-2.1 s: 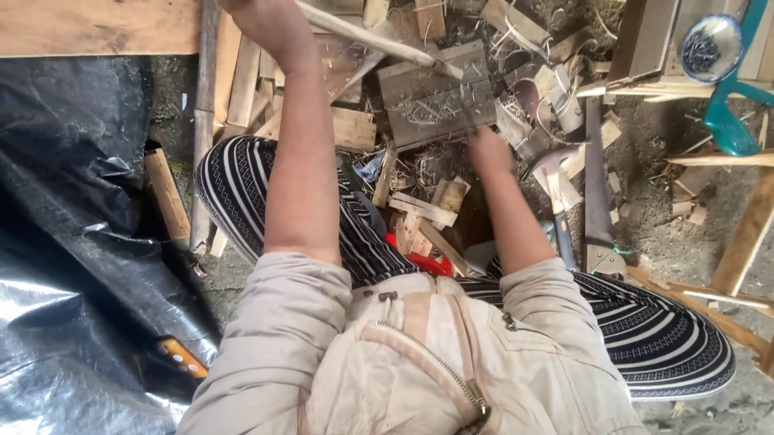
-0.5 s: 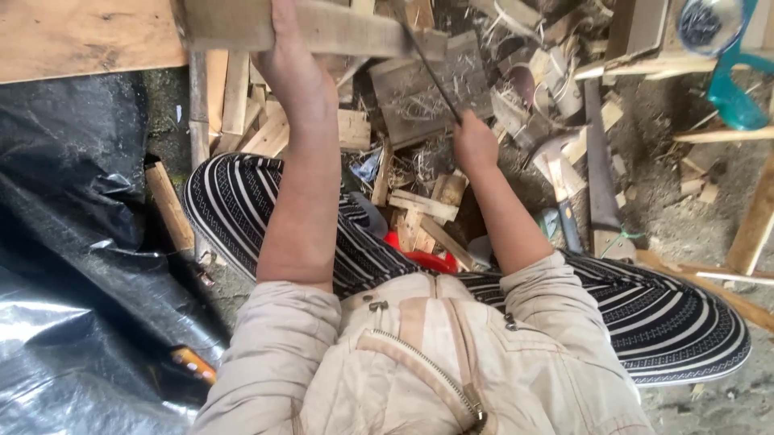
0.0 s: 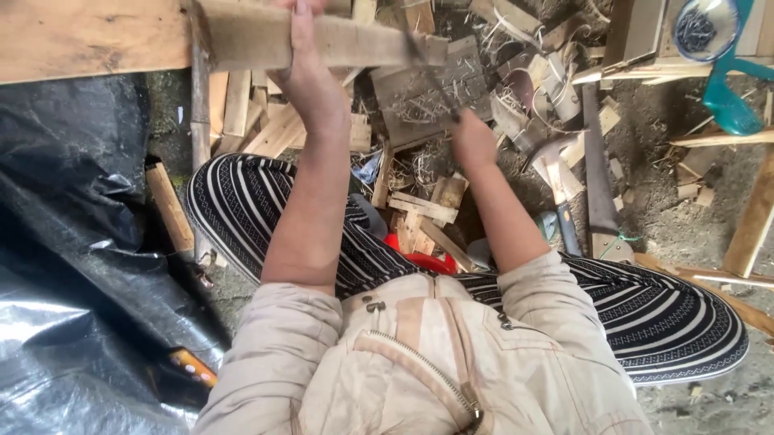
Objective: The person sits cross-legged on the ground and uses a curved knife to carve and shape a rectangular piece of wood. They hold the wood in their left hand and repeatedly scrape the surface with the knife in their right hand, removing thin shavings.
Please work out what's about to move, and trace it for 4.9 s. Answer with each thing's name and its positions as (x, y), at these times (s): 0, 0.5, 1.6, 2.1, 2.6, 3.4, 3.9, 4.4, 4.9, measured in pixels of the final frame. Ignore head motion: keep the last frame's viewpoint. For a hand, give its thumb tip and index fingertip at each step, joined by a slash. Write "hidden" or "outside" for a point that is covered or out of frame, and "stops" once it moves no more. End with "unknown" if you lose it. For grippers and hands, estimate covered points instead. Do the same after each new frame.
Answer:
long wooden plank: (321, 40) (300, 39) (337, 36) (344, 32) (334, 40) (359, 57) (368, 54) (350, 28) (352, 47)
curved knife with wooden handle: (447, 101) (454, 108) (482, 105) (471, 103) (436, 106) (428, 102) (481, 116) (463, 89) (442, 95)
left hand: (305, 12)/(298, 9) (305, 14)/(291, 8) (352, 23)/(346, 12) (353, 21)/(344, 1) (329, 30)/(313, 10) (379, 39)/(380, 34) (382, 41)/(384, 41) (354, 25)/(345, 5) (363, 38)/(364, 25)
right hand: (459, 118)/(457, 128) (456, 125)/(460, 139) (487, 131)/(487, 142) (476, 120)/(474, 130) (451, 129)/(449, 136) (436, 115)/(442, 132) (484, 134)/(491, 144) (457, 99)/(466, 114) (443, 104)/(453, 120)

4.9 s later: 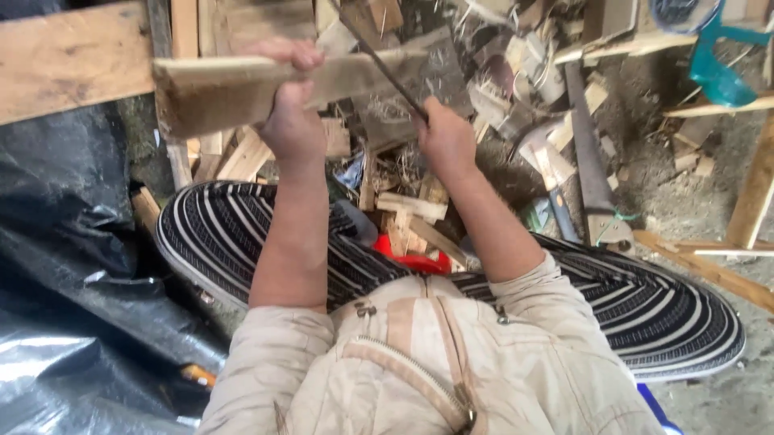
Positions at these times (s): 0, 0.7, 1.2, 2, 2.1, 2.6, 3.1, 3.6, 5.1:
long wooden plank: (290, 85) (292, 84) (289, 76) (290, 82) (290, 86) (279, 71) (285, 76) (291, 72) (307, 83)
curved knife with wooden handle: (411, 101) (414, 94) (430, 89) (431, 89) (428, 94) (440, 104) (440, 90) (446, 100) (451, 84)
left hand: (303, 71)/(297, 63) (306, 74)/(298, 59) (303, 70)/(286, 52) (309, 71)/(294, 57) (311, 73)/(296, 59) (304, 67)/(291, 69) (314, 58)/(304, 48) (324, 65)/(309, 58) (330, 76)/(316, 56)
right hand: (412, 111)/(426, 126) (413, 101)/(425, 117) (424, 99)/(433, 115) (427, 100)/(434, 110) (429, 103)/(439, 117) (440, 127)/(439, 138) (439, 98)/(445, 113) (445, 116)/(449, 128) (444, 90)/(444, 102)

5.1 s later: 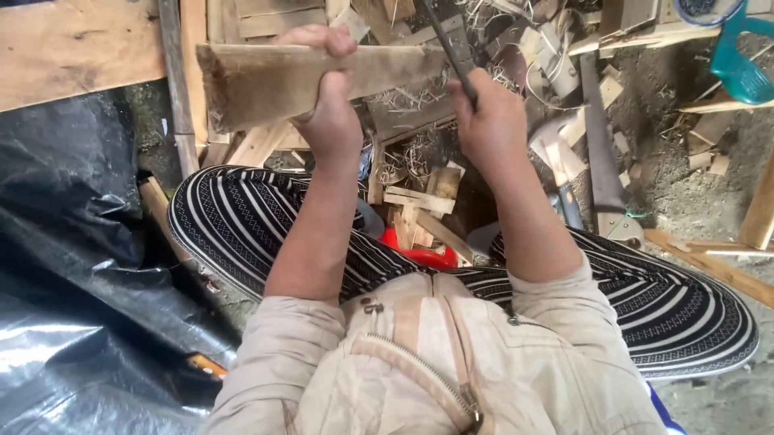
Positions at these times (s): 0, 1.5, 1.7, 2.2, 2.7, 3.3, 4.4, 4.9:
long wooden plank: (321, 75) (287, 53) (299, 49) (309, 60) (365, 40) (358, 48) (317, 51) (410, 73)
curved knife with wooden handle: (464, 80) (456, 95) (460, 92) (456, 88) (484, 81) (478, 85) (464, 82) (541, 204)
left hand: (344, 69)/(331, 47) (311, 61)/(308, 59) (329, 46)/(324, 67) (338, 61)/(329, 41) (364, 27)/(362, 40) (405, 54)/(406, 61) (344, 46)/(354, 63) (371, 46)/(369, 35)
right hand: (457, 86)/(457, 98) (453, 115)/(456, 122) (454, 108)/(457, 111) (461, 102)/(471, 105) (483, 97)/(487, 107) (481, 105)/(490, 110) (459, 93)/(467, 102) unknown

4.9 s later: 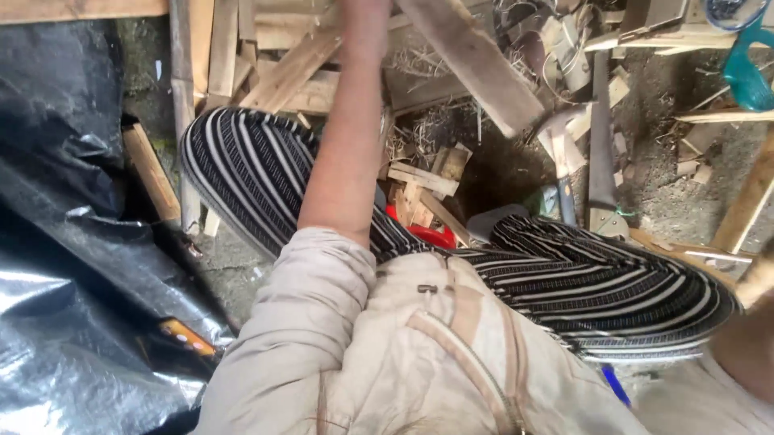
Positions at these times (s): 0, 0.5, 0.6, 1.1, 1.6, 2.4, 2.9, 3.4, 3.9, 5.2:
long wooden plank: (441, 30) (402, 39) (393, 22) outside outside outside outside outside outside outside
curved knife with wooden handle: (567, 173) (717, 411) (656, 399) (451, 72) (451, 16) (426, 30) (439, 15) (433, 12) (463, 11) (420, 29)
left hand: outside (422, 40)/(424, 36) outside outside outside outside outside outside outside outside

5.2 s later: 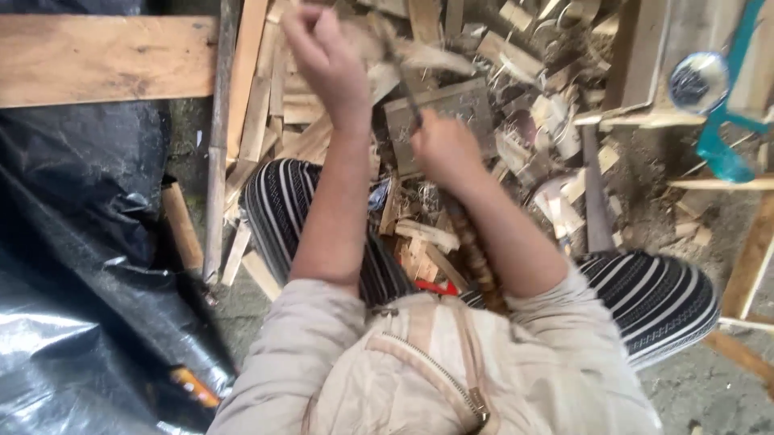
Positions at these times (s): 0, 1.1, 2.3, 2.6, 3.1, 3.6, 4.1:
long wooden plank: (385, 48) (393, 40) (403, 46) (400, 39) (389, 46) (383, 56) (375, 69)
curved knife with wooden handle: (420, 123) (429, 120) (428, 132) (413, 142) (438, 134) (438, 142) (421, 149)
left hand: (326, 19)/(330, 18) (323, 14)/(330, 20) (352, 8)/(356, 16) (333, 6)/(329, 2) (303, 18)/(310, 17) (312, 23)/(322, 29) (294, 47)/(318, 54)
right hand: (422, 137)/(418, 139) (430, 130)/(427, 134) (426, 139)/(422, 147) (417, 156)/(407, 158) (428, 143)/(425, 145) (432, 103)/(402, 130) (402, 116)/(409, 144)

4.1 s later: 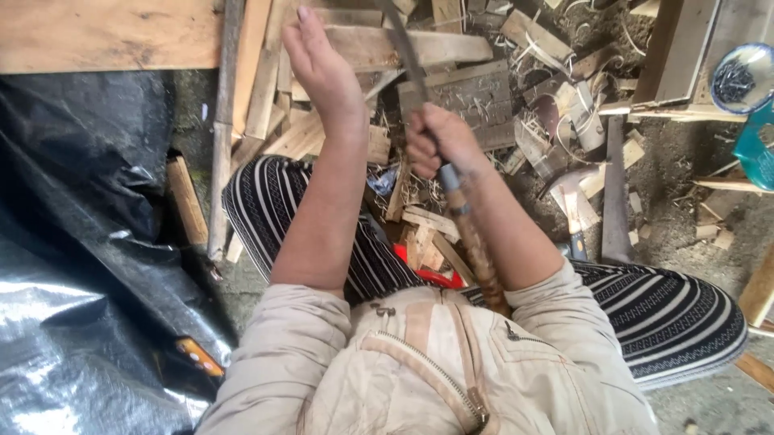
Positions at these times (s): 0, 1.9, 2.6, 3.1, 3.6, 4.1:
long wooden plank: (389, 47) hidden (357, 64) (382, 53) (430, 40) (460, 50)
curved knife with wooden handle: (435, 139) (438, 166) (425, 152) (571, 195) (653, 253) (631, 251)
right hand: (417, 101)/(422, 133) (432, 174)/(419, 159) (419, 167)/(412, 172) (545, 195)/(526, 171) (618, 261)/(606, 242) (604, 261)/(596, 238)

